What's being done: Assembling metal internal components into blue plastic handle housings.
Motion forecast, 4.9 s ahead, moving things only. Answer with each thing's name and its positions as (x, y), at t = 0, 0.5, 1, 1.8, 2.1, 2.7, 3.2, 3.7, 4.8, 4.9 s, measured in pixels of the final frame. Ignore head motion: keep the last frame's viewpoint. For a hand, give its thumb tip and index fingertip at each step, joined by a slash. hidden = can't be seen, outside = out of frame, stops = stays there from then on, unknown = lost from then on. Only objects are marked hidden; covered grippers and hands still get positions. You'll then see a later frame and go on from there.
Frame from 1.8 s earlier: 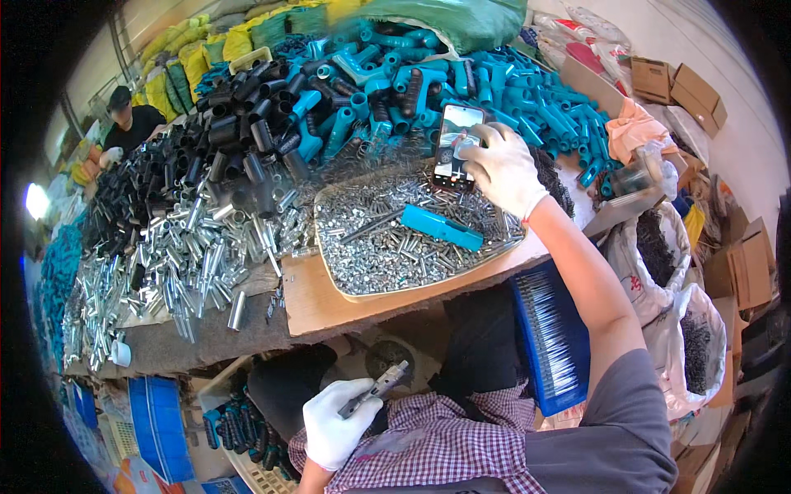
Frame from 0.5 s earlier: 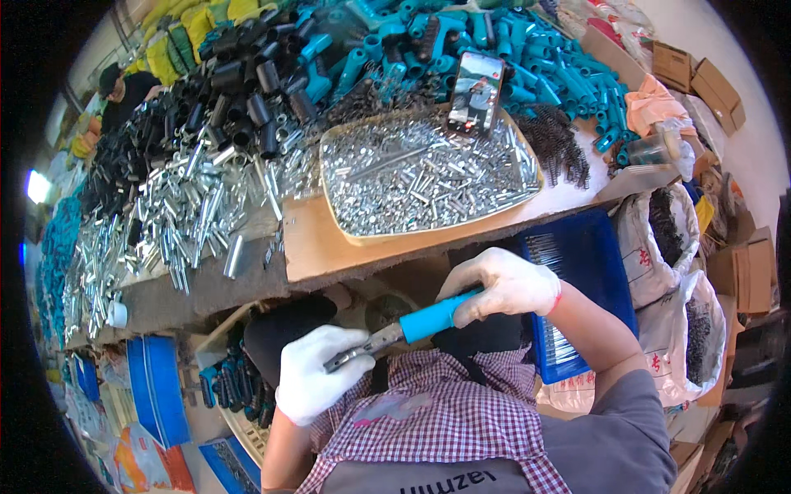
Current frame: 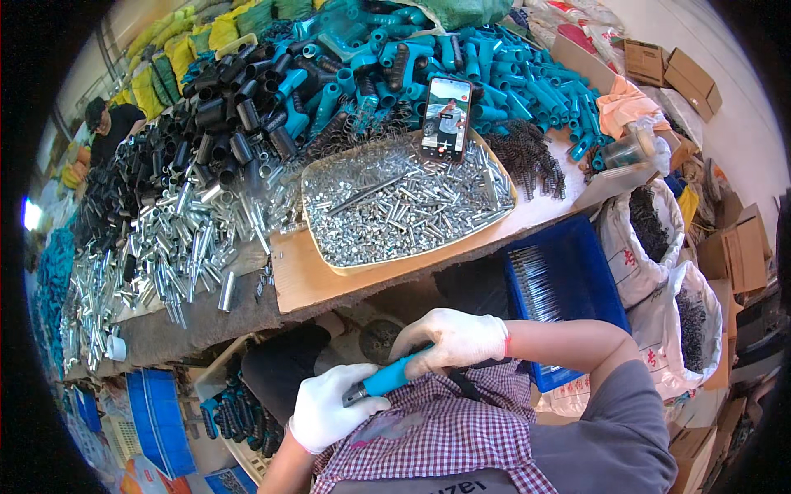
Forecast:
steel cylinder mechanism: (355, 394) (396, 361) (381, 358) (374, 359) (366, 355) hidden hidden hidden (351, 358) (349, 358)
teal tube housing: (395, 375) (397, 363) (382, 360) (375, 361) (367, 356) (346, 376) (349, 374) (358, 372) (353, 358) (351, 357)
left hand: (388, 408)/(367, 369) (398, 395)/(384, 361) (384, 388)/(370, 350) (381, 387)/(365, 351) (368, 386)/(353, 351) (370, 384)/(358, 360) (372, 382)/(358, 363) (374, 383)/(361, 361) (351, 385)/(337, 355) (349, 384)/(335, 355)
right hand: (412, 377)/(401, 363) (393, 320)/(379, 302) (414, 211)/(421, 205) (432, 190)/(438, 190) (410, 244)/(407, 238) (367, 377)/(367, 365) (370, 365)/(368, 354) (379, 369)/(379, 348) (364, 211)/(372, 205) (367, 204)/(371, 199)

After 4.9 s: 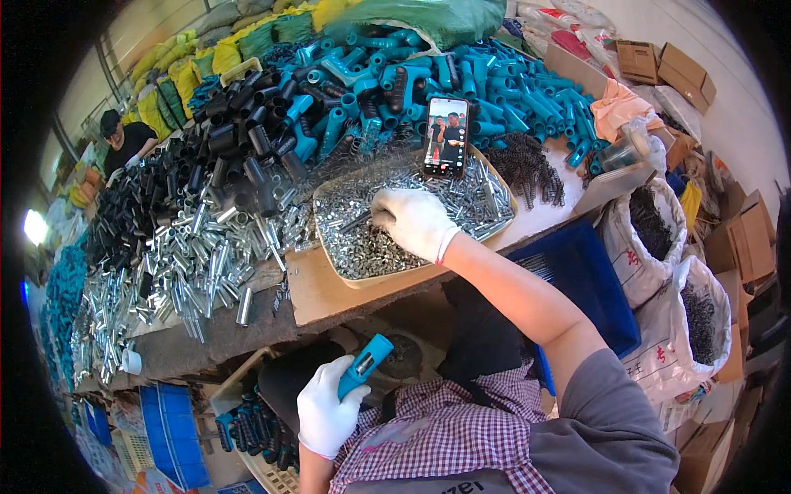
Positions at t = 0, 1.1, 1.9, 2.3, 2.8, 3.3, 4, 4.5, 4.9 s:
steel cylinder mechanism: (363, 366) hidden hidden (339, 398) (340, 396) (330, 396) (323, 404) (319, 408) (328, 408)
teal tube housing: (365, 366) (347, 366) (364, 355) (332, 337) (334, 335) (310, 334) (310, 376) (310, 352) (317, 351)
left hand: (364, 391)/(350, 363) (356, 381)/(331, 328) (359, 385)/(346, 354) (334, 358)/(328, 336) (337, 360)/(319, 335) (296, 361)/(328, 336) (316, 386)/(295, 355) (308, 370)/(313, 348) (312, 368)/(313, 344)
right hand: (376, 220)/(379, 215) (368, 371)/(361, 350) (372, 241)/(375, 237) (363, 282)/(366, 275) (344, 347)/(349, 327) (307, 350)/(303, 321) (329, 370)/(316, 352) (293, 153)/(294, 144) (287, 167)/(287, 163)

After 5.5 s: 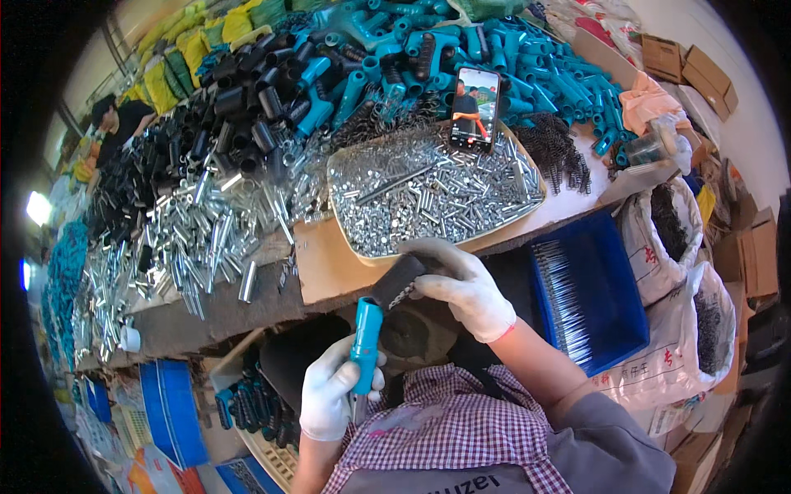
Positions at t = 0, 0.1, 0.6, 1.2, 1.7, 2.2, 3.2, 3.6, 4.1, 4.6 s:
teal tube housing: (366, 345) (372, 351) (378, 347) (425, 346) (420, 338) (404, 335) (340, 344) (364, 342) (357, 358) (349, 389)
black plastic sleeve: (398, 282) (400, 290) (376, 344) (423, 348) (420, 338) (403, 337) (338, 348) (363, 344) (357, 360) (351, 383)
teal pistol handle with black grip: hidden hidden hidden hidden hidden hidden hidden (441, 205) (438, 259) (402, 312)
dark coil spring: hidden hidden hidden hidden (571, 188) (459, 307) (352, 314) (381, 306) (373, 325) hidden
left hand: (352, 366)/(366, 338) (360, 370)/(371, 344) (385, 366)/(368, 322) (451, 362)/(408, 323) (447, 355)/(405, 316) (434, 360)/(389, 310) (361, 365)/(326, 321) (381, 364)/(349, 321) (380, 379)/(347, 336) (371, 404)/(342, 346)
right hand: (418, 286)/(402, 249) (420, 291)/(404, 257) (394, 340)/(384, 306) (546, 191)/(550, 177) (580, 188)/(573, 182) (490, 293)/(481, 286) (348, 82)/(348, 78) (402, 226)/(389, 210) (407, 300)/(376, 284) (400, 345)/(378, 317)

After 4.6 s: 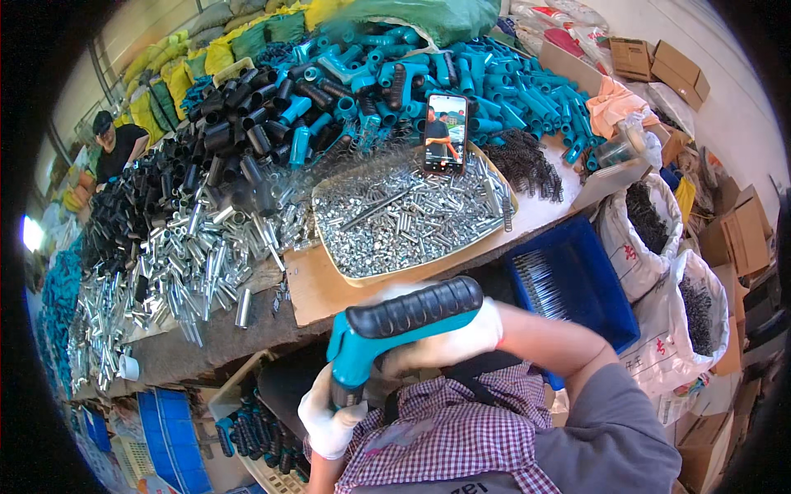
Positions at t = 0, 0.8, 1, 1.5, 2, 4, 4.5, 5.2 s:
teal tube housing: (345, 400) (340, 408) (339, 409) (337, 414) (346, 423) hidden hidden hidden
black plastic sleeve: (346, 394) (351, 391) (354, 388) (357, 397) (370, 410) (325, 414) (362, 428) (367, 401)
teal pistol handle with black grip: (389, 324) (394, 314) (398, 311) (407, 373) (421, 392) (378, 382) (412, 410) (418, 377)
left hand: (366, 411)/(336, 361) (371, 411)/(340, 360) (378, 409)/(342, 358) (378, 426)/(354, 385) (379, 435)/(374, 396) (349, 418)/(336, 403) (353, 420)/(346, 410) (347, 413)/(347, 398)
right hand: (389, 353)/(368, 329) (461, 165)/(458, 155) (454, 137)/(457, 124) (420, 388)/(394, 376) (424, 398)/(402, 390) (403, 330)/(369, 320) (387, 369)/(359, 361) (395, 338)/(399, 340)

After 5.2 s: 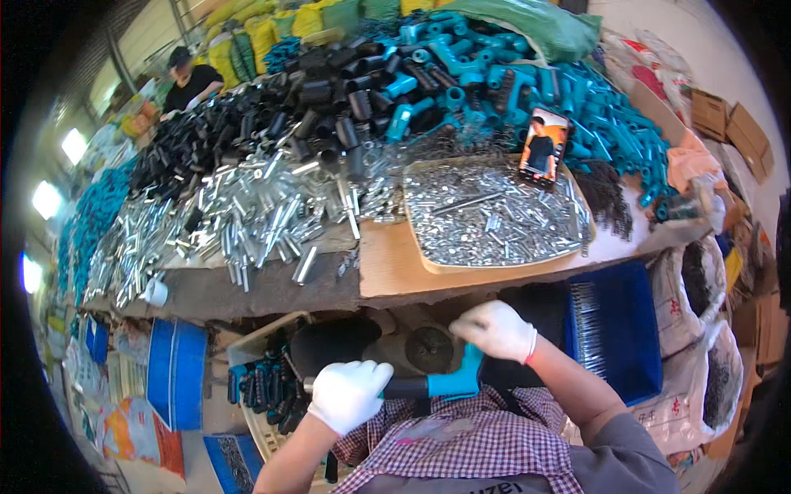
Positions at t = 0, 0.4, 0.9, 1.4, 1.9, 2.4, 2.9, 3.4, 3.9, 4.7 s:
steel cylinder mechanism: (309, 384) (404, 318) (390, 343) (399, 350) (409, 371) (402, 360) (408, 369) (413, 385) (404, 370) (409, 375)
teal tube housing: hidden (434, 343) (421, 358) (428, 359) (438, 373) (437, 372) (436, 371) (434, 371) (432, 370) (440, 377)
black plastic sleeve: (404, 388) (459, 362) hidden hidden hidden hidden hidden hidden hidden hidden
teal pistol handle with black grip: (461, 375) (484, 384) (492, 362) (522, 345) (526, 351) (536, 341) (526, 343) (507, 341) (525, 340) (533, 342)
steel nozzle tube: hidden hidden hidden (365, 345) (383, 369) (372, 358) (376, 369) (385, 387) (366, 369) (375, 377)
left hand: (379, 395)/(384, 380) (327, 269)/(323, 256) (313, 239)/(307, 230) (381, 344)/(372, 336) (392, 384)/(392, 369) (376, 360)/(376, 357) (382, 380)/(385, 363) (386, 403)/(400, 388) (393, 388)/(378, 356) (397, 396)/(385, 369)
right hand: (452, 333)/(453, 336) (432, 363)/(420, 356) (415, 371)/(398, 349) (421, 370)/(408, 336) (423, 389)/(416, 374) (416, 376)/(420, 355) (421, 384)/(418, 366) (432, 396)/(423, 394) (418, 385)/(411, 369) (429, 393)/(421, 378)

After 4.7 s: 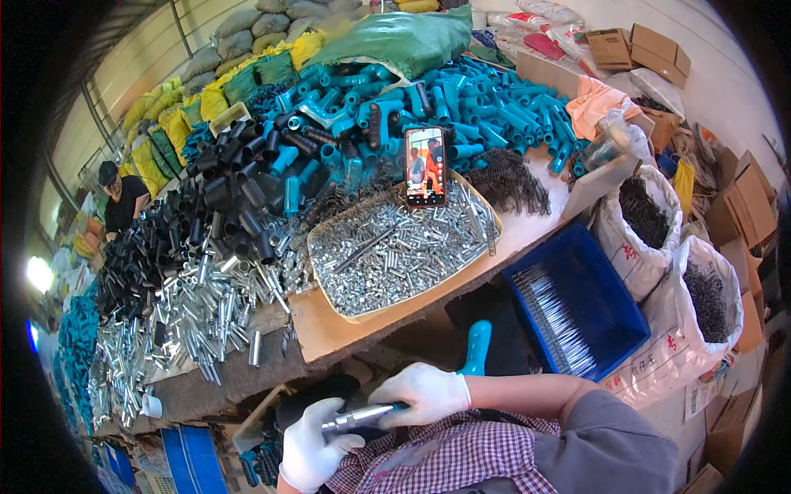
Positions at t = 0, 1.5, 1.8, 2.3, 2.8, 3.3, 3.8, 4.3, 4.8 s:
steel cylinder mechanism: (368, 415) (433, 350) hidden hidden hidden hidden hidden hidden hidden
teal tube housing: (397, 409) (409, 379) (402, 373) hidden hidden hidden hidden hidden hidden
black plastic sleeve: hidden (381, 409) (398, 388) hidden hidden hidden hidden hidden hidden
teal pistol handle with black grip: (476, 351) (350, 437) (391, 416) (397, 412) (394, 391) (397, 385) (401, 378) (235, 443) (256, 415)
steel nozzle tube: (337, 425) (450, 329) hidden hidden hidden hidden hidden hidden hidden
left hand: (362, 436)/(343, 416) (370, 450)/(342, 413) (393, 424)/(380, 394) (398, 419)/(383, 397) (405, 400)/(385, 384) (411, 392)/(400, 391) (406, 387)/(393, 376) (249, 452)/(224, 440) (261, 420)/(245, 411)
right hand: (389, 426)/(382, 414) (457, 295)/(444, 308) (402, 351)/(403, 352) (400, 392)/(402, 389) (400, 393)/(398, 387) (382, 375)/(390, 368) (399, 353)/(398, 351) (439, 355)/(437, 355) (439, 361)/(438, 367)

